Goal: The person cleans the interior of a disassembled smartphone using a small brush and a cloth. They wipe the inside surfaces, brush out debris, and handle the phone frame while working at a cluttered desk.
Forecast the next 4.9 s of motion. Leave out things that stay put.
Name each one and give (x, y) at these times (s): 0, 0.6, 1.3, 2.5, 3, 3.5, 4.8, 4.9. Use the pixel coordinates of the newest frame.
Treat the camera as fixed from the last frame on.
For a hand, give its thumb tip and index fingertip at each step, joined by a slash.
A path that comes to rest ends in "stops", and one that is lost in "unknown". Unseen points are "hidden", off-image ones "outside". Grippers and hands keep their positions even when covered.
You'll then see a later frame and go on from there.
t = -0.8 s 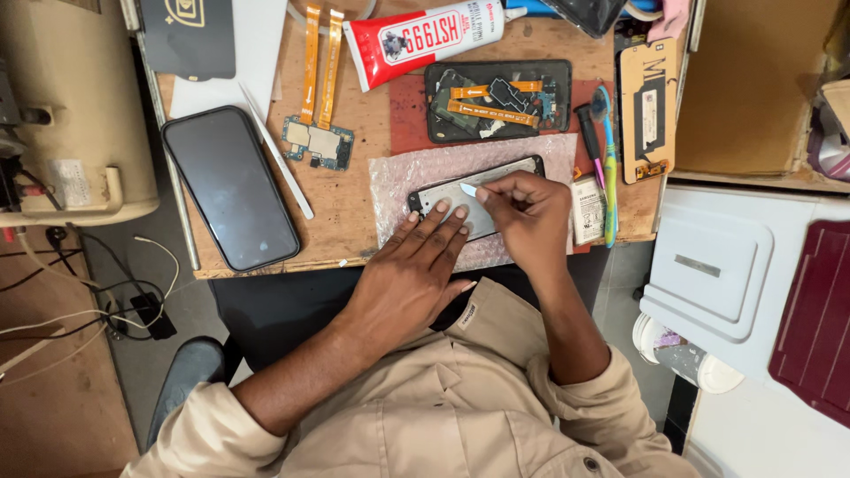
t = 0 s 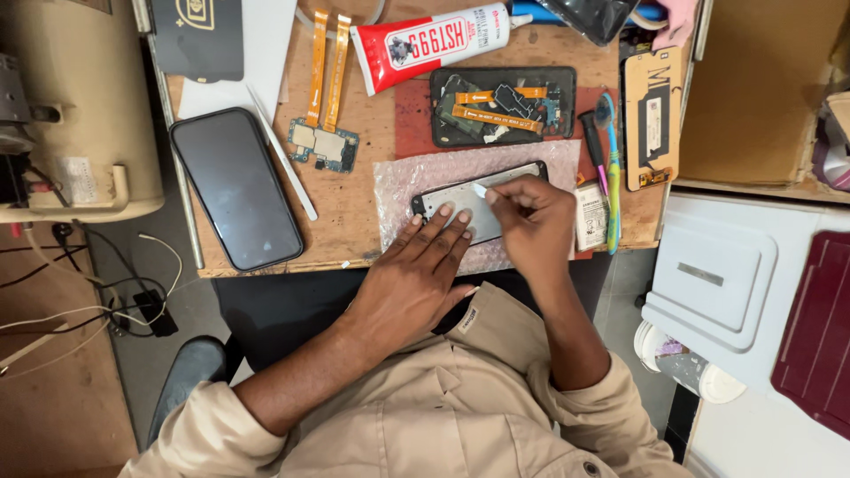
small silvery scraper blade: (482, 191) (466, 194) (459, 201) (480, 194) hidden hidden (476, 311) (481, 305)
left hand: (468, 294)/(463, 235) (468, 295)/(461, 239) (469, 294)/(463, 239) (470, 297)/(468, 227) (469, 301)/(466, 232) (466, 295)/(461, 235) (454, 312)/(461, 307) (449, 312)/(464, 301)
right hand: (490, 192)/(491, 197) (478, 195)/(477, 196) (463, 203)/(464, 204) (486, 191)/(493, 186) (493, 183)/(502, 183) (465, 202)/(474, 200) (490, 311)/(488, 305) (504, 296)/(500, 289)

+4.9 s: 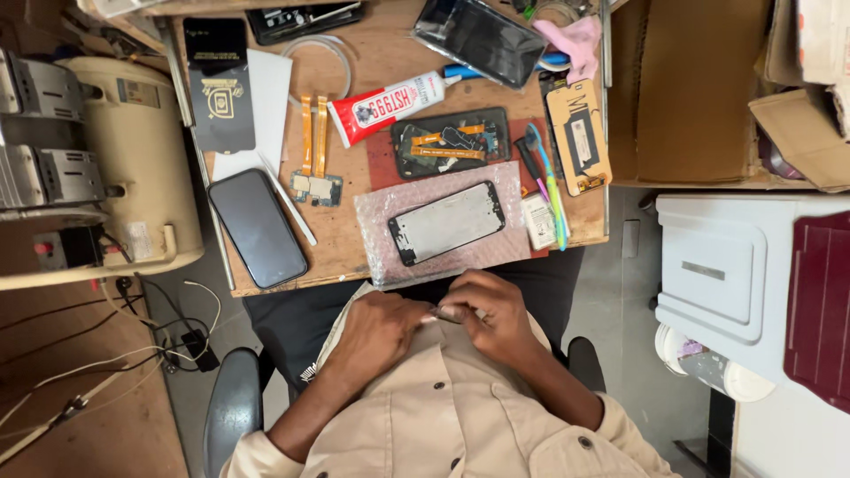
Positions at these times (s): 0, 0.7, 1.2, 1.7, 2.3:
blue and green toothbrush: (550, 186) (542, 176) (482, 228) (494, 234) (505, 231)
left hand: (413, 323)/(425, 313) (428, 311)/(429, 263) (434, 320)/(424, 256) stops
right hand: (459, 305)/(450, 299) (548, 175)/(553, 164) (489, 233)/(472, 225) (486, 253)/(476, 237) (495, 235)/(485, 225)

